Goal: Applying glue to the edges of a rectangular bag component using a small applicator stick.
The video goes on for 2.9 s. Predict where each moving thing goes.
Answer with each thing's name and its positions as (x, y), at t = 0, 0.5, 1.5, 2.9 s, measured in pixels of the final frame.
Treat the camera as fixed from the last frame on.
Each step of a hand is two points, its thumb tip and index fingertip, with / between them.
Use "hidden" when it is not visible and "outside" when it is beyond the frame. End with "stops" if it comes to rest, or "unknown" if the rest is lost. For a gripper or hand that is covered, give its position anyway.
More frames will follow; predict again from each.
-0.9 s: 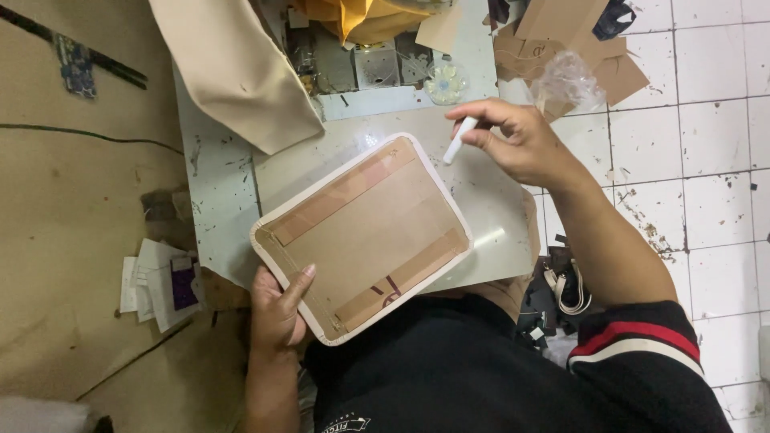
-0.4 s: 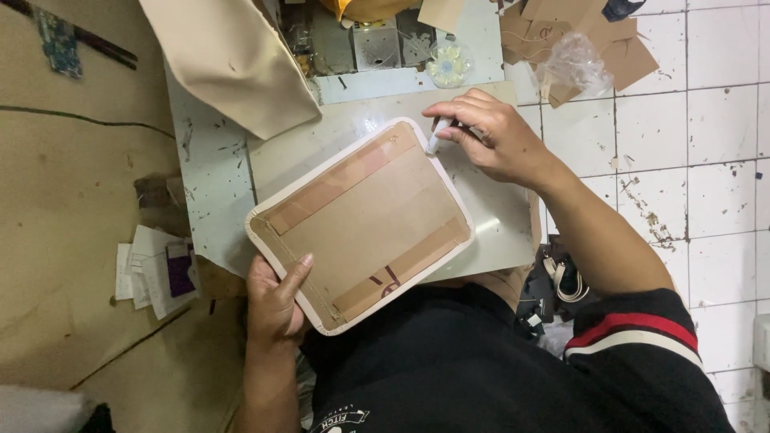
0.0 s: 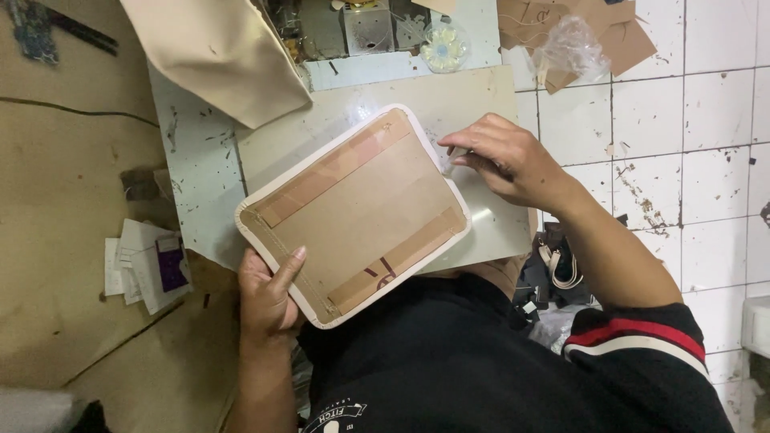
rectangular tan bag panel with cream edging: (353, 215) (349, 213) (346, 209) (373, 225)
small white applicator stick: (450, 158) (471, 207) (450, 242) (480, 84)
right hand: (455, 158)/(442, 147) (475, 205)/(463, 194) (454, 249)/(441, 240) (484, 105)/(489, 80)

